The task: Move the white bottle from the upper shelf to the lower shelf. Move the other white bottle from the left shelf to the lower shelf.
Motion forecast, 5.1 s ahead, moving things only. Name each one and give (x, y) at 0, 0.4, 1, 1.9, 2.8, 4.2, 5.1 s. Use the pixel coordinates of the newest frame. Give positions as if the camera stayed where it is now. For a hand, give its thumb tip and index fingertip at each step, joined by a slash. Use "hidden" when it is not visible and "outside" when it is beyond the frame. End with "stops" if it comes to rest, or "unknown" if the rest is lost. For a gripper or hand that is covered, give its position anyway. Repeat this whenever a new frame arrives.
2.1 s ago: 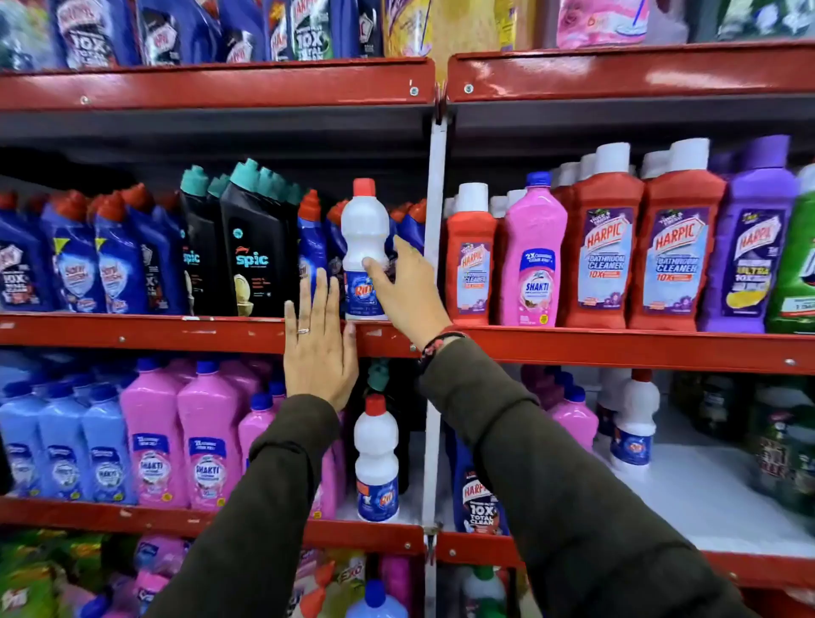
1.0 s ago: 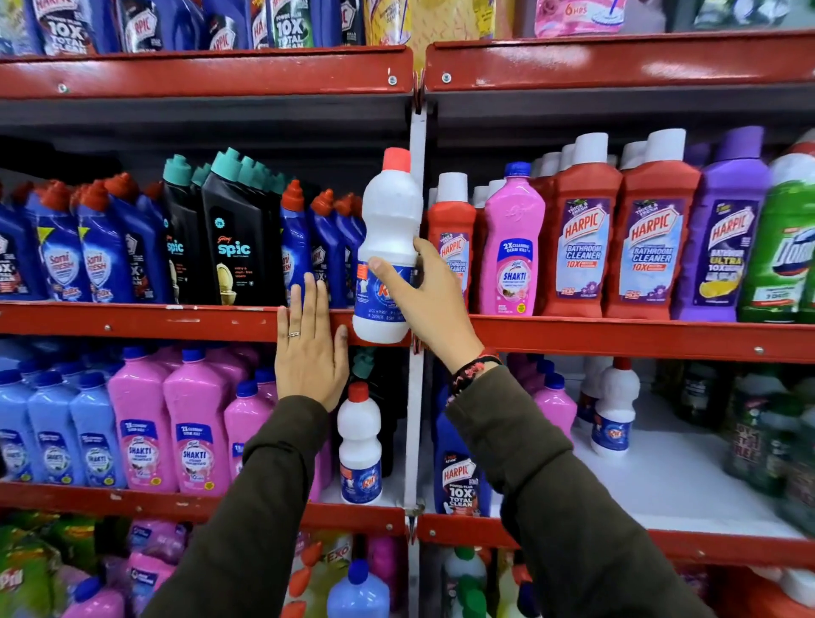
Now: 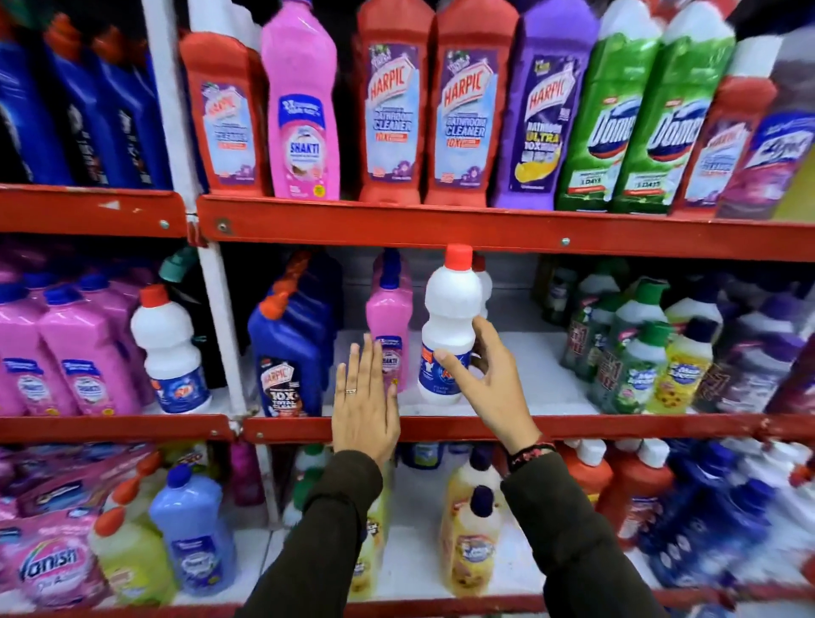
white bottle with red cap: (450, 325) (478, 331) (477, 325) stops
white bottle with red cap: (169, 350) (169, 350) (169, 350) (169, 350) (162, 348) (404, 359) (489, 348)
left hand: (388, 387)/(372, 343) (388, 402)/(372, 365) (387, 401)/(373, 363) (376, 414)/(368, 369) (161, 432)/(146, 395) (349, 440)/(338, 398) (376, 416)/(361, 381)
right hand: (441, 349)/(454, 312) (469, 355)/(480, 327) (470, 346)/(481, 323) (461, 349)/(499, 325) (146, 360)/(184, 333) (396, 365)/(415, 342) (483, 357)/(489, 334)

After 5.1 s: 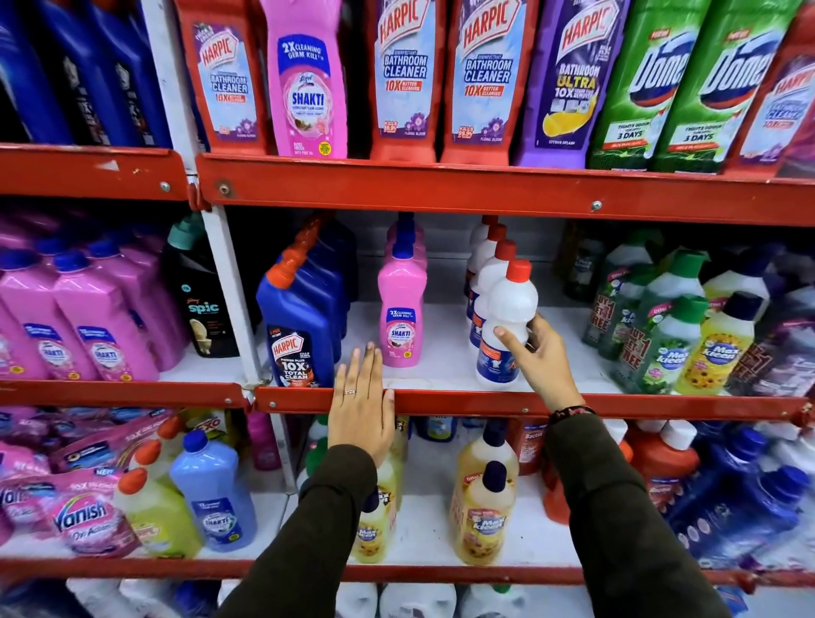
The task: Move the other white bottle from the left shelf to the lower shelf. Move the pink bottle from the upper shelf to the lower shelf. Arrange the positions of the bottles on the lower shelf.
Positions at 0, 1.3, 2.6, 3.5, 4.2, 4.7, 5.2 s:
pink Shakti bottle with blue cap: (306, 66) (306, 66) (396, 252) (402, 326) stops
left hand: (387, 390)/(372, 353) (262, 193)/(230, 131) (334, 334)/(318, 281) (366, 398)/(352, 359) (367, 338)/(404, 351) (363, 353)/(362, 337) (468, 350)/(476, 347)
right hand: (499, 331)/(507, 308) (316, 62)/(358, 31) (399, 276)/(413, 252) (402, 350)/(415, 324) (432, 348)/(409, 348) (446, 354)/(439, 340) (554, 346)/(540, 341)

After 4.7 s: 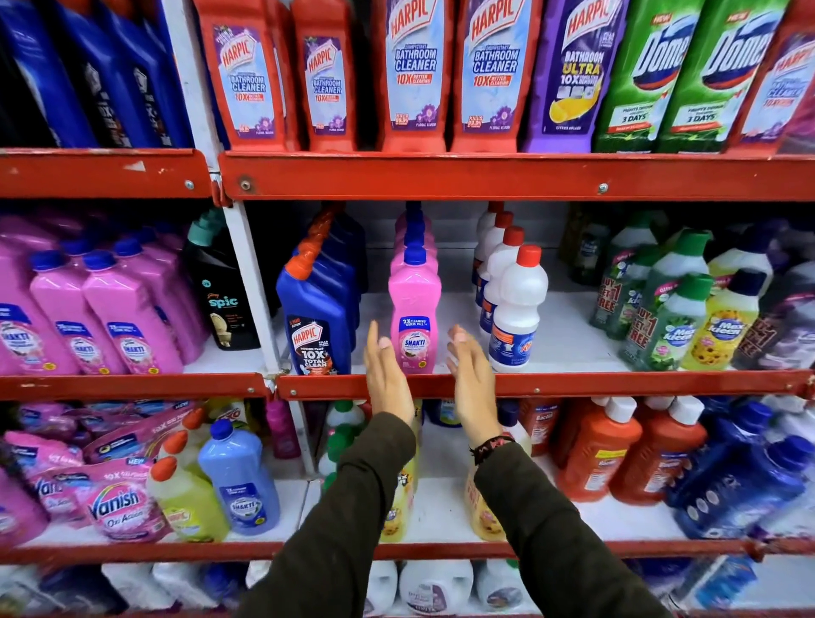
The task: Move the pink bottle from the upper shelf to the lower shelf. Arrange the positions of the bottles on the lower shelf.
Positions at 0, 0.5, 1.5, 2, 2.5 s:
left hand: (380, 339)/(377, 324) (481, 333)/(488, 331) (471, 329)/(473, 328) (289, 339)/(286, 325) (281, 326)/(307, 329)
right hand: (460, 338)/(452, 325) (564, 326)/(549, 323) (558, 342)/(547, 331) (384, 333)/(367, 325) (353, 335)/(338, 334)

